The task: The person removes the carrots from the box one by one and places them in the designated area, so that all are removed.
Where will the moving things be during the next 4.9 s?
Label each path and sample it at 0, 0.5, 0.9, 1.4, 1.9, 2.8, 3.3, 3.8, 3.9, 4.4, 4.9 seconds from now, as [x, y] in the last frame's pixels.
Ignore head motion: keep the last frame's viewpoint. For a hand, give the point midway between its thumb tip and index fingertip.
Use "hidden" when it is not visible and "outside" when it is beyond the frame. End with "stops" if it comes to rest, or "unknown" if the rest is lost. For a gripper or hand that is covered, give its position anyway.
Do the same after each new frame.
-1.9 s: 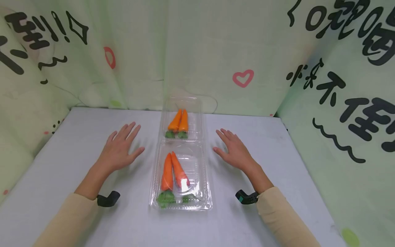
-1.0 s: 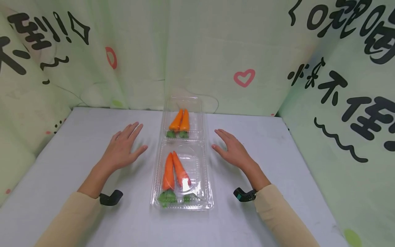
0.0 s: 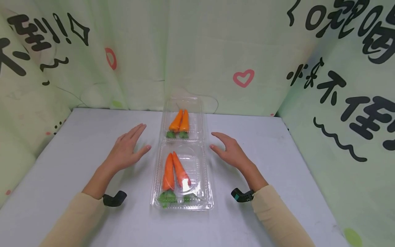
left hand: [158, 136] [159, 137] [160, 138] [163, 139] [165, 141] [170, 145] [171, 148] unknown
right hand: [219, 139] [217, 140] [216, 141] [216, 142] [215, 142] [214, 144] [214, 144] [215, 145] [215, 145] [214, 145] [212, 146]

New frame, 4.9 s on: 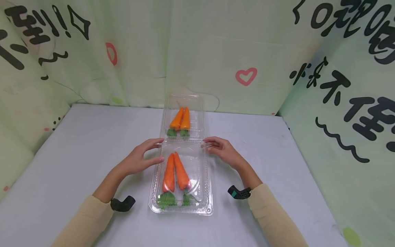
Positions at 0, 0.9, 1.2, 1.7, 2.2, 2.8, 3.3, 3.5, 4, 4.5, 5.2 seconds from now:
clear plastic clamshell box: [181, 177] [182, 177] [181, 184] [185, 186] [185, 184] [183, 179] [182, 176] stops
orange carrot with green leaves: [169, 178] [169, 178] [170, 181] [176, 183] [176, 183] [174, 179] [172, 177] stops
orange carrot with green leaves: [181, 175] [182, 176] [184, 181] [193, 185] [193, 184] [191, 179] [190, 177] stops
right hand: [213, 145] [213, 146] [211, 148] [205, 147] [209, 146] [213, 146] stops

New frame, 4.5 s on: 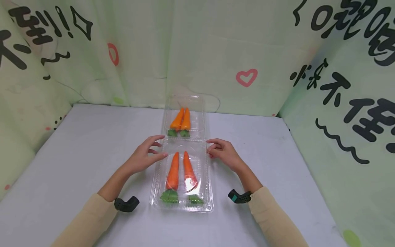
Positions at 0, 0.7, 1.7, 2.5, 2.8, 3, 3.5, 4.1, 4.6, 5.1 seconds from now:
clear plastic clamshell box: [183, 175] [181, 174] [180, 173] [181, 173] [180, 173] [180, 173] [175, 173] [171, 173] [168, 173] [167, 173]
left hand: [174, 145] [175, 143] [172, 141] [168, 138] [166, 135] [164, 135] [157, 134] [156, 133] [150, 130] [145, 129]

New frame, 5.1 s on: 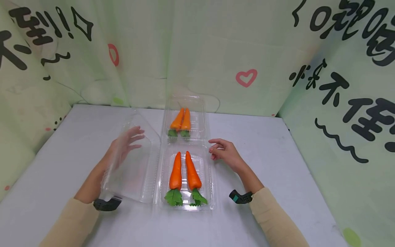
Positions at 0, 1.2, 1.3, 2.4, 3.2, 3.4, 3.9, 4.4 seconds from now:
clear plastic clamshell box: [167, 174] [164, 174] [164, 174] [162, 174] [160, 174] stops
left hand: [146, 130] [136, 129] [135, 129] [126, 130] [118, 133] [118, 133] [117, 136] [117, 139]

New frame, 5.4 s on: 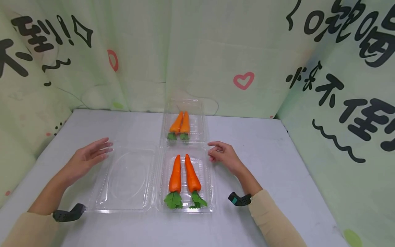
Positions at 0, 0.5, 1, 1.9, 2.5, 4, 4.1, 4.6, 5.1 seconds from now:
left hand: [118, 147] [120, 150] [121, 152] [124, 154] [130, 153] [148, 147] [149, 147] [153, 146] [157, 146]
right hand: [216, 147] [218, 145] [214, 143] [206, 145] [204, 145] [198, 148] [197, 148] [195, 151] [193, 153]

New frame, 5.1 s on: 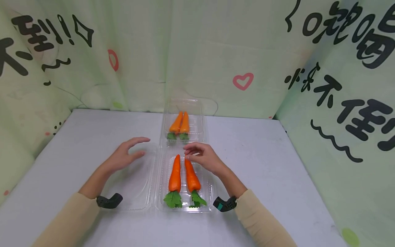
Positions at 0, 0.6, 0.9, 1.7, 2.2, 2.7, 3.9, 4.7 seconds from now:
left hand: [157, 146] [162, 146] [164, 146] stops
right hand: [193, 152] [192, 154] [191, 155] [189, 158] [189, 158] [186, 163] [182, 168] [181, 173]

